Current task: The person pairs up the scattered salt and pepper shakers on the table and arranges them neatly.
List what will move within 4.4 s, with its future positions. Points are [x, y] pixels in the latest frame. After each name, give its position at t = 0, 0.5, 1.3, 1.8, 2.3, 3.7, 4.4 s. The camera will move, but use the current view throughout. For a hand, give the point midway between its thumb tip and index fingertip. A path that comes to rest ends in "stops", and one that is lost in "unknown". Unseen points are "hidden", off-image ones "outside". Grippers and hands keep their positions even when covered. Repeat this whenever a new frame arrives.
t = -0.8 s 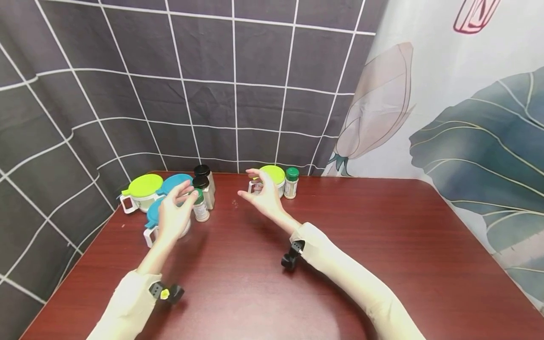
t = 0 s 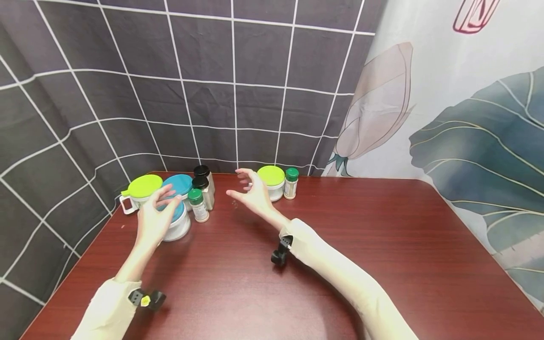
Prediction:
left hand: [177, 190] [166, 190] [154, 198] [150, 208] [152, 217] [156, 221] [155, 221]
right hand: [234, 182] [229, 181] [220, 183] [216, 183] [214, 185] [208, 188] [209, 188]

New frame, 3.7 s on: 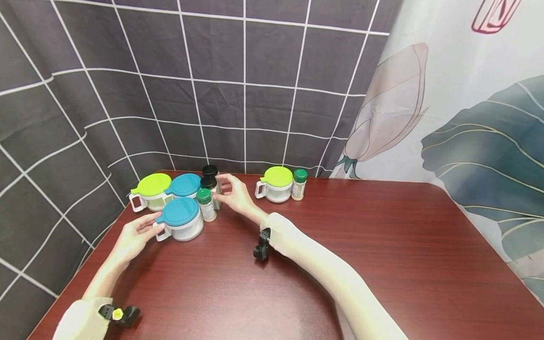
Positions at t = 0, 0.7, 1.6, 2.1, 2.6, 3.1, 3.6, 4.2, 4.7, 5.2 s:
white seasoning pot with blue lid: [182, 219] [182, 219] [181, 220] [180, 222] [182, 222] [183, 224] [183, 224] [189, 226] [195, 226] [202, 226]
glass shaker with black cap: [211, 191] [211, 192] [221, 195] [221, 195] [221, 195] [223, 196] [227, 198] [231, 199] [237, 199] [243, 200]
left hand: [165, 220] [164, 220] [162, 225] [163, 225] [163, 227] [163, 224] [163, 227] [168, 229] [174, 228] [181, 226]
right hand: [217, 187] [217, 188] [226, 190] [223, 191] [223, 192] [225, 193] [229, 194] [233, 195] [239, 196] [246, 196]

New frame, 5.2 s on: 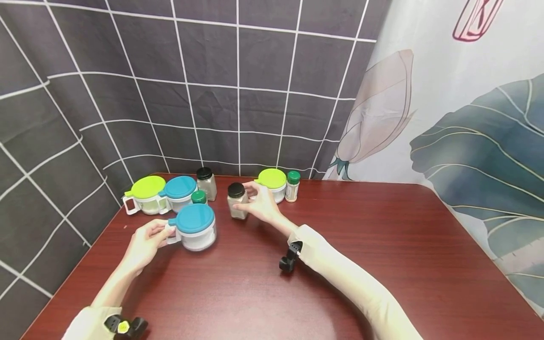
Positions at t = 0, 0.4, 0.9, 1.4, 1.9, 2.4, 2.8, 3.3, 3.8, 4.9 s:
white seasoning pot with blue lid: [196, 227] [201, 226] [208, 226] [216, 225] [225, 224] [233, 222] [239, 220] [248, 218] [259, 215] [278, 212]
glass shaker with black cap: [237, 201] [241, 201] [247, 203] [254, 203] [261, 205] [269, 206] [276, 205] [287, 203] [296, 203] [315, 202]
left hand: [176, 228] [181, 226] [187, 227] [196, 226] [206, 225] [214, 223] [220, 221] [230, 218] [242, 216] [262, 212]
right hand: [240, 198] [243, 197] [250, 198] [256, 199] [265, 202] [273, 202] [281, 202] [290, 199] [300, 199] [319, 198]

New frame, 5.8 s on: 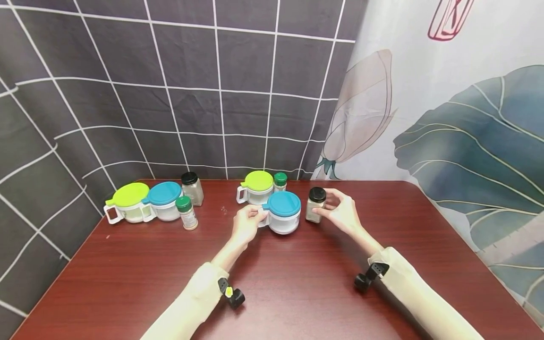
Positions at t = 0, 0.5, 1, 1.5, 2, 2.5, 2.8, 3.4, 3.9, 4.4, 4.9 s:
white seasoning pot with blue lid: [283, 212] [290, 208] [297, 203] [302, 199] [306, 196] [310, 194] [311, 192] [314, 191] stops
glass shaker with black cap: [315, 205] [322, 202] [329, 201] [332, 199] [334, 195] [337, 194] [339, 194] [342, 194] stops
left hand: [268, 212] [275, 208] [283, 204] [289, 199] [293, 196] [297, 194] [299, 193] [303, 192] [306, 191] stops
right hand: [321, 200] [328, 198] [335, 196] [337, 194] [340, 190] [343, 190] [346, 190] [348, 189] stops

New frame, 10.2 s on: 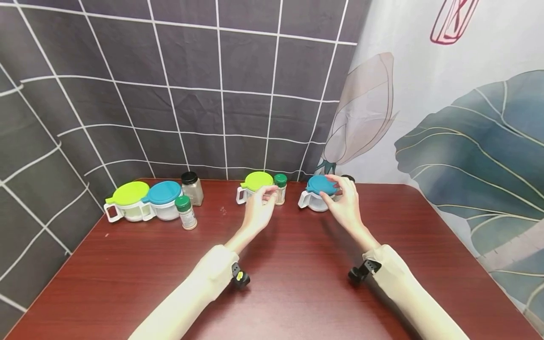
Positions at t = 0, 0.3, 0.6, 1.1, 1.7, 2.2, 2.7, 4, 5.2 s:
left hand: [280, 191] [273, 192] [266, 192] [253, 194] [235, 190] [218, 188] [204, 187] [172, 187] [140, 190]
right hand: [327, 184] [321, 186] [313, 186] [297, 188] [279, 190] [266, 190] [253, 190] [227, 192] [212, 196]

